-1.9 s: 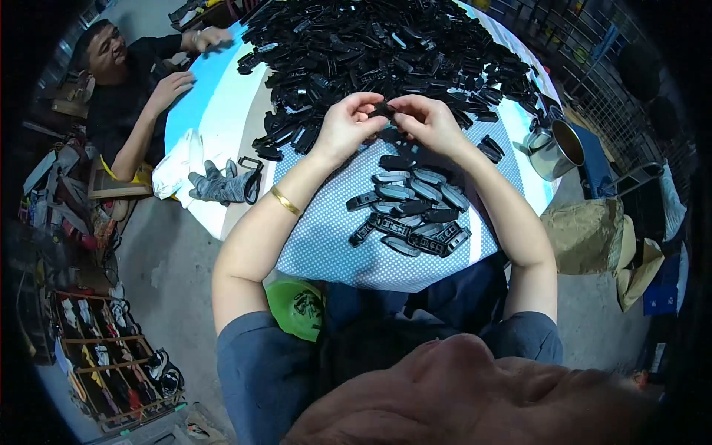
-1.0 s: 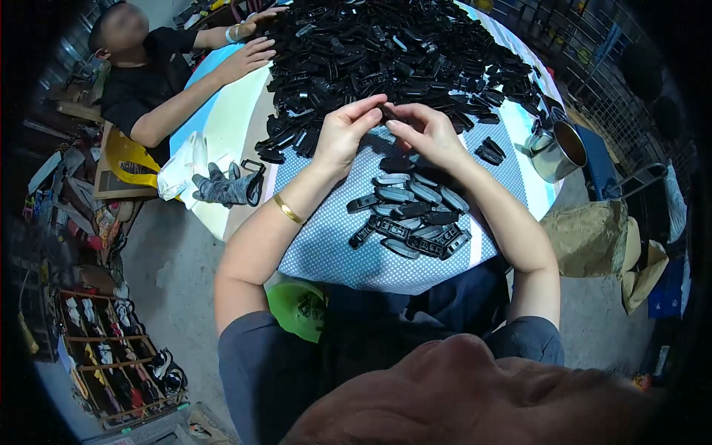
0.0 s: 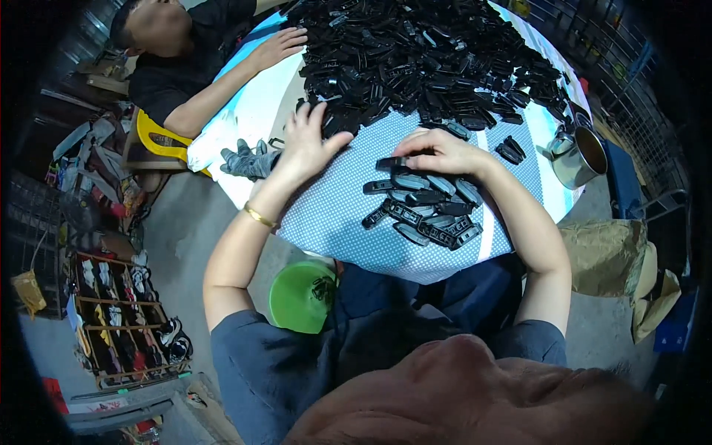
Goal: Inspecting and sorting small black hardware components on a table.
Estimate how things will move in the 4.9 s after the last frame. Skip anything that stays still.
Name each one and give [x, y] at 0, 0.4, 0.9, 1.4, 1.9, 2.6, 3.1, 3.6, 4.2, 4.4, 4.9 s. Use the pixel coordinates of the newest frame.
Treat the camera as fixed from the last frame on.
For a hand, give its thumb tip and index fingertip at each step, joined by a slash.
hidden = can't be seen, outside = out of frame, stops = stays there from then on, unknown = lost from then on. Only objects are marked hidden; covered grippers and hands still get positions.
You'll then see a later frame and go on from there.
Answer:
pile of black plastic clips: [425, 207] [428, 211] [459, 228] [498, 259] hidden hidden hidden hidden hidden hidden hidden
black plastic clip: hidden hidden hidden hidden hidden hidden [439, 132] [447, 126] [435, 107] [432, 109] [436, 115]
left hand: [347, 137]/[322, 103] [400, 135]/[383, 105] [428, 233]/[429, 183] [482, 285]/[511, 238] [447, 167]/[453, 139] [401, 142]/[401, 121] [425, 144]/[432, 130] [430, 134]/[434, 127] [428, 117]/[429, 98] [426, 117]/[424, 96] [427, 116]/[429, 100]
right hand: [410, 166]/[392, 152] [413, 189]/[399, 173] [459, 220]/[449, 196] [486, 267]/[496, 235] [496, 203]/[495, 190] [428, 112]/[431, 101] [443, 154]/[454, 138] [460, 149]/[457, 134] [441, 124]/[443, 109] [439, 128]/[442, 110] [436, 131]/[444, 116]

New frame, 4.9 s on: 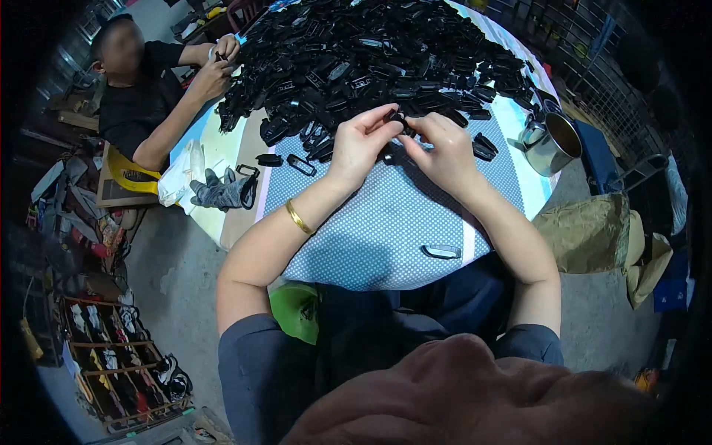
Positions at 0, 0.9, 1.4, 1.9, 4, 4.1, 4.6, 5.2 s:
black plastic clip: [402, 122] [405, 217] stops
black plastic clip: hidden [389, 144] [387, 135] [394, 124] [398, 205] stops
black plastic clip: hidden hidden hidden hidden [393, 126] [394, 126] [396, 127] [393, 194]
left hand: [393, 125]/[393, 108] [383, 154]/[371, 141] [381, 142]/[382, 130] [382, 126]/[386, 108] [387, 130]/[387, 115] [387, 130]/[387, 114] [383, 123]/[390, 110] [333, 162]/[332, 140]
right hand: [403, 138]/[410, 122] [387, 156]/[390, 142] [399, 144]/[395, 124] [401, 138]/[402, 117] [405, 123]/[398, 120] [405, 123]/[398, 120] [392, 136]/[392, 128] [386, 190]/[388, 180]

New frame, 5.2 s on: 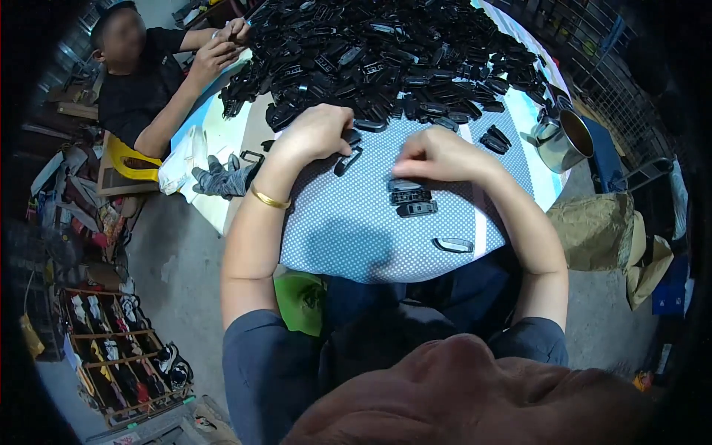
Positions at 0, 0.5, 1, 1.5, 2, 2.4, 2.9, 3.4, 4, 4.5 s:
black plastic clip: hidden [375, 128] [396, 109] [398, 99] [400, 103] [390, 98] [396, 105] [405, 110] [407, 105] [415, 91]
left hand: [344, 149]/[343, 125] [370, 131]/[375, 118] [383, 103]/[393, 96] [393, 111]/[396, 91] [391, 110]/[394, 91] [366, 82]/[385, 77] [374, 88]/[394, 85] [391, 101]/[407, 98] [395, 105]/[405, 93] [389, 94]/[400, 95]
right hand: [400, 180]/[402, 169] [401, 163]/[406, 147] [398, 110]/[392, 108] [405, 114]/[403, 88] [406, 121]/[409, 101] [405, 120]/[406, 90] [392, 132]/[398, 113] [407, 120]/[416, 109] [410, 118]/[424, 115] [423, 103]/[426, 84]

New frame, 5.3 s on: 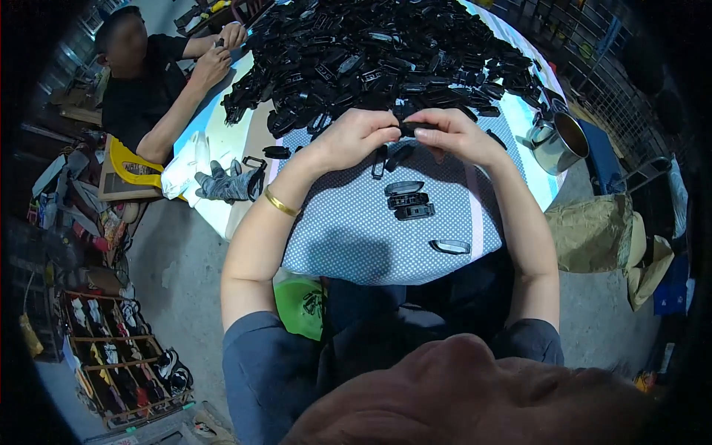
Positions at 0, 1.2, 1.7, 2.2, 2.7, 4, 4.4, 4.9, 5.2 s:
black plastic clip: [408, 128] [409, 117] [416, 126] [431, 105] [405, 116] [421, 115] [407, 113] [383, 115] [394, 120]
left hand: [397, 134]/[392, 132] [412, 125]/[405, 132] [416, 134]/[411, 159] [399, 108]/[395, 122] [404, 117]/[407, 110] [232, 224]/[225, 207] [398, 112]/[404, 101] [376, 112]/[381, 99] [387, 125]/[390, 107]
right hand: [414, 138]/[403, 129] [409, 122]/[408, 105] [400, 133]/[404, 115] [420, 111]/[419, 101] [408, 131]/[399, 107] [424, 106]/[406, 98] [417, 103]/[403, 100] [409, 144]/[413, 130] [404, 132]/[404, 111]

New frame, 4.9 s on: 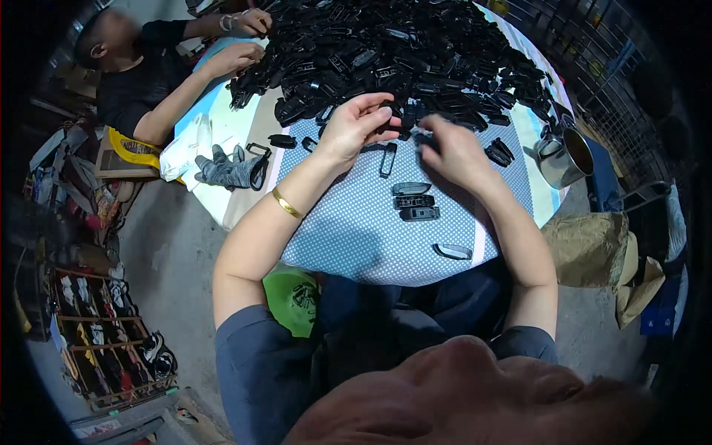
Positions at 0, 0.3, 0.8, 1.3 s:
black plastic clip: [394, 113] [405, 120] stops
left hand: [388, 110]/[393, 97] [398, 125]/[402, 106] [403, 128]/[404, 109] [390, 111]/[403, 104]
right hand: [417, 145]/[421, 131] [415, 133]/[416, 111] [410, 141]/[415, 121] [400, 145]/[402, 137]

